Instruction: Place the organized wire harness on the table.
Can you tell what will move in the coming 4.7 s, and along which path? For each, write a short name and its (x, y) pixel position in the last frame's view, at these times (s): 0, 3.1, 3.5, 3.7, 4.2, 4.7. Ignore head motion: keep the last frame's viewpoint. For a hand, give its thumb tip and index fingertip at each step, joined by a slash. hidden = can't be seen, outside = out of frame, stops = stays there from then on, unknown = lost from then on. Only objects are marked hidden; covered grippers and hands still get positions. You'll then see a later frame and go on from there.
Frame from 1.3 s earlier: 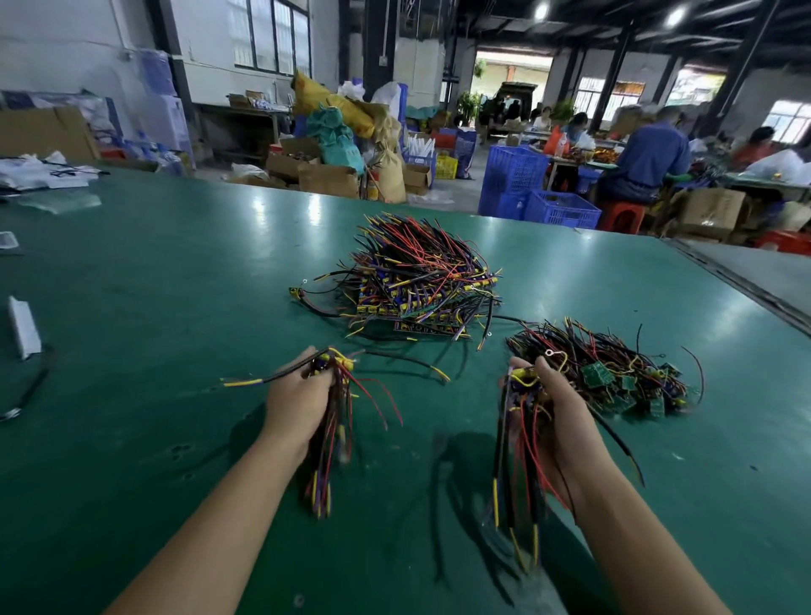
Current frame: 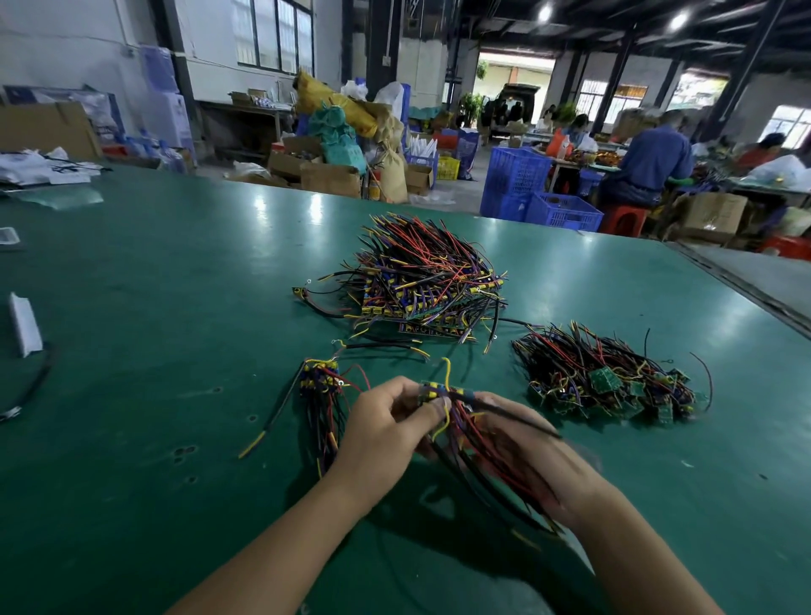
small wire harness with circuit boards: (479, 437) (479, 430) (519, 418) (543, 410) (510, 409) (482, 431)
small wire harness with circuit boards: hidden hidden (434, 410) (421, 401) (414, 409) (437, 379)
left hand: (450, 400)/(446, 407) (446, 391)/(464, 432) (430, 379)/(409, 425) (401, 366)/(379, 412) (400, 389)/(370, 395) (459, 407)/(459, 405)

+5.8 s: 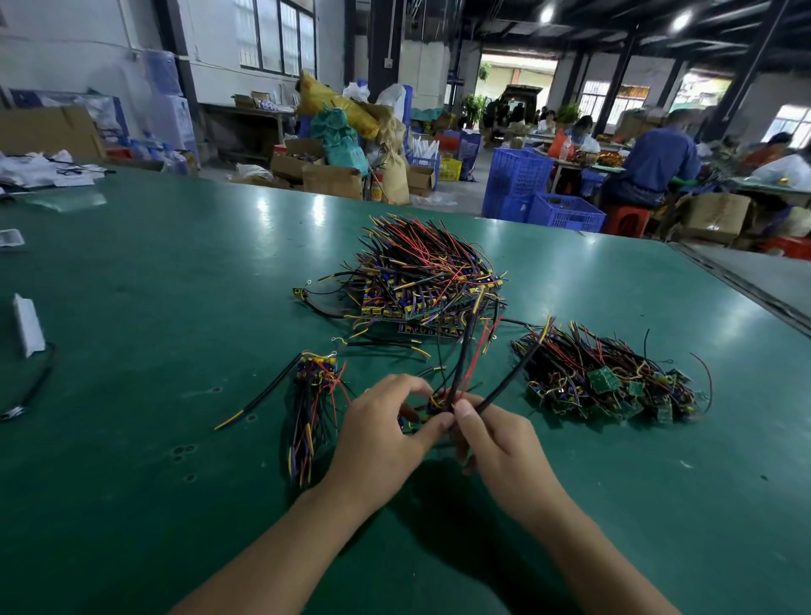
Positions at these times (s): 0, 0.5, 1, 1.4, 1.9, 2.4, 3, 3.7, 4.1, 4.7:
small wire harness with circuit boards: (463, 378) (450, 390) (454, 388) (458, 387) (457, 389) (460, 391) (453, 395) (499, 386) (517, 387) (493, 400)
left hand: (454, 414)/(435, 393) (425, 404)/(413, 388) (446, 407)/(439, 403) (443, 406)/(440, 392) (451, 413)/(448, 405) (454, 407)/(452, 408) (436, 412)/(445, 408) (424, 389)/(427, 391) (391, 362)/(391, 360) (402, 399)/(402, 384)
right hand: (457, 402)/(444, 432) (463, 401)/(436, 398) (454, 405)/(448, 406) (454, 403)/(445, 410) (452, 404)/(443, 414) (450, 423)/(449, 416) (444, 424)/(435, 422) (473, 401)/(473, 393) (489, 404)/(490, 386) (463, 429)/(454, 408)

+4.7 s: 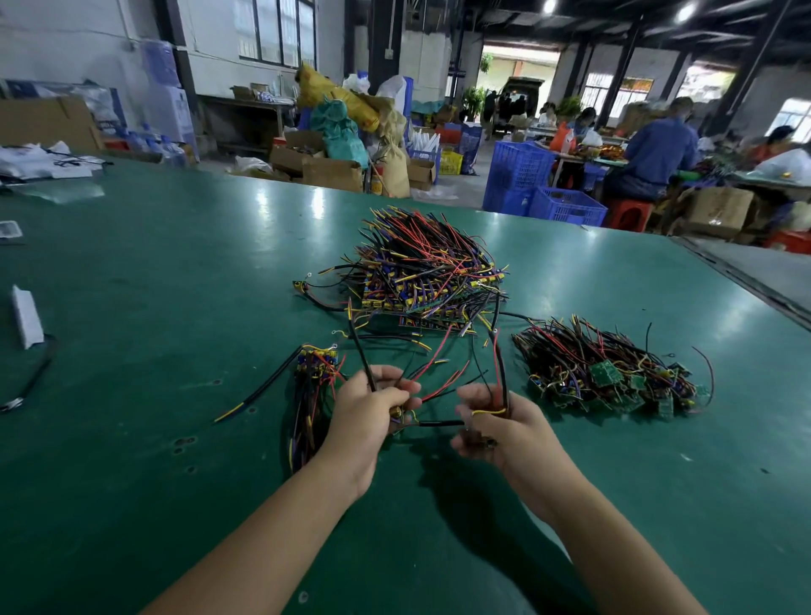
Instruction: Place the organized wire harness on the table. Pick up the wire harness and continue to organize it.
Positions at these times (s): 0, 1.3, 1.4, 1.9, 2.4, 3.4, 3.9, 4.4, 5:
small wire harness with circuit boards: (494, 393) (452, 384) (455, 386) (455, 397) (434, 403) (561, 343) (559, 337) hidden hidden
small wire harness with circuit boards: (433, 401) (433, 401) (433, 401) (433, 401) (433, 401) (424, 404) (416, 404) (437, 360) (450, 370)
left hand: (403, 392)/(403, 377) (435, 384)/(465, 376) (438, 388)/(467, 374) (456, 404)/(470, 385) (443, 383)/(425, 370) (421, 404)/(408, 369) (418, 428)/(404, 391) (431, 400)/(425, 374) (438, 395)/(433, 381)
right hand: (465, 422)/(456, 401) (427, 409)/(430, 395) (431, 407)/(434, 405) (462, 422)/(473, 454) (428, 429)/(424, 424) (587, 348)/(577, 321) (539, 344)/(542, 363) (419, 383)/(409, 382) (441, 402)/(439, 393)

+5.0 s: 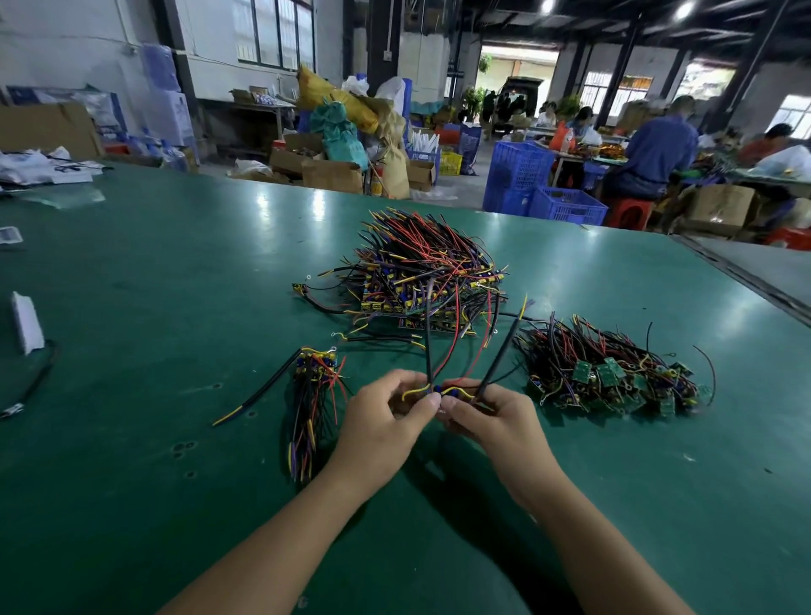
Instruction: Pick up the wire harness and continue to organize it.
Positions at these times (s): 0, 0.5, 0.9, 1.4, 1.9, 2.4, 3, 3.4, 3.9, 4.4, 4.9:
left hand: (438, 397)/(433, 382) (435, 398)/(440, 383) (448, 413)/(448, 400) (437, 398)/(438, 393) (438, 393)/(439, 398) (431, 397)/(442, 405) (431, 396)/(437, 398) (432, 396)/(437, 397) (427, 387)/(437, 392) (443, 400)/(443, 386) (471, 426)/(462, 378)
right hand: (441, 404)/(439, 395) (446, 399)/(443, 402) (443, 403)/(441, 404) (462, 378)/(455, 400) (444, 404)/(439, 402) (432, 408)/(430, 406) (441, 409)/(430, 411) (443, 408)/(427, 409) (456, 401)/(444, 391) (466, 406)/(458, 398) (452, 377)/(435, 406)

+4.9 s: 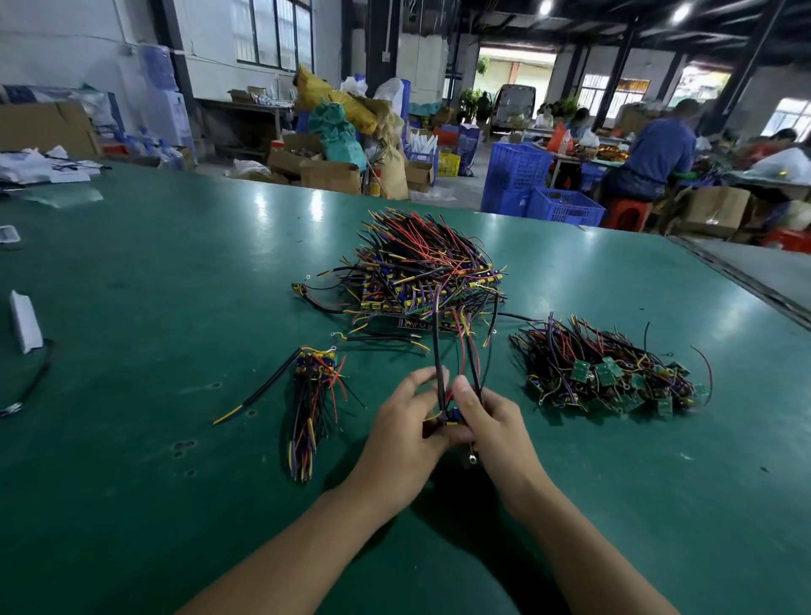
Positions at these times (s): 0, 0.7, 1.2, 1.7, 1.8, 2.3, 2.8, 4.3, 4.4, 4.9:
thick multicolored wire harness bundle: (310, 406) (310, 406) (310, 406) (310, 406) (310, 406) (310, 406) (310, 406) (316, 409) (332, 410) (409, 423)
small wire harness with circuit boards: (457, 384) (436, 397) (417, 394) (412, 383) (410, 381) (505, 325) (565, 339) hidden hidden hidden
left hand: (470, 424)/(462, 377) (452, 392)/(455, 370) (430, 388)/(429, 381) (411, 372)/(401, 365) (404, 370)/(399, 367) (426, 389)/(422, 371) (429, 398)/(428, 384) (326, 361)/(307, 374) (341, 365)/(328, 372) (422, 391)/(420, 379)
right hand: (452, 376)/(434, 405) (433, 412)/(445, 446) (418, 418)/(413, 434) (450, 401)/(431, 398) (448, 404)/(431, 397) (524, 348)/(528, 336) (555, 354)/(570, 364) (471, 376)/(488, 427) (465, 380)/(472, 418) (449, 388)/(433, 392)

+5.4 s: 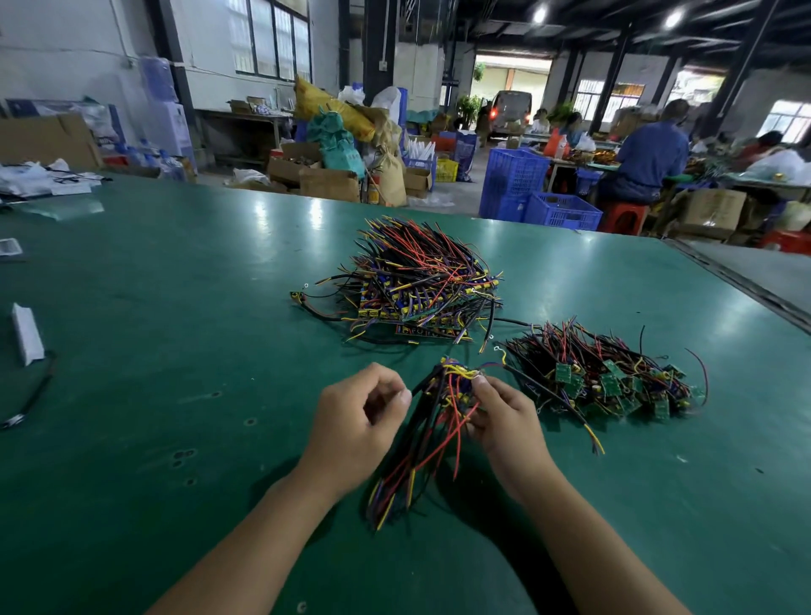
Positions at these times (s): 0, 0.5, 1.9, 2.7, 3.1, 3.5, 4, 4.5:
thick multicolored wire harness bundle: (431, 426) (446, 448) (443, 474) (446, 476) (444, 477) (444, 477) (447, 473) (463, 451)
left hand: (404, 392)/(404, 400) (400, 387)/(405, 359) (437, 410)/(435, 403) (437, 421)/(438, 421) (433, 422)/(438, 417) (429, 427)/(437, 419) (420, 409)/(430, 398) (383, 371)/(389, 369)
right hand: (471, 379)/(457, 387) (463, 382)/(445, 397) (432, 401)/(431, 427) (438, 415)/(442, 427) (440, 416)/(442, 427) (439, 419)/(443, 428) (444, 410)/(436, 416) (484, 373)/(468, 381)

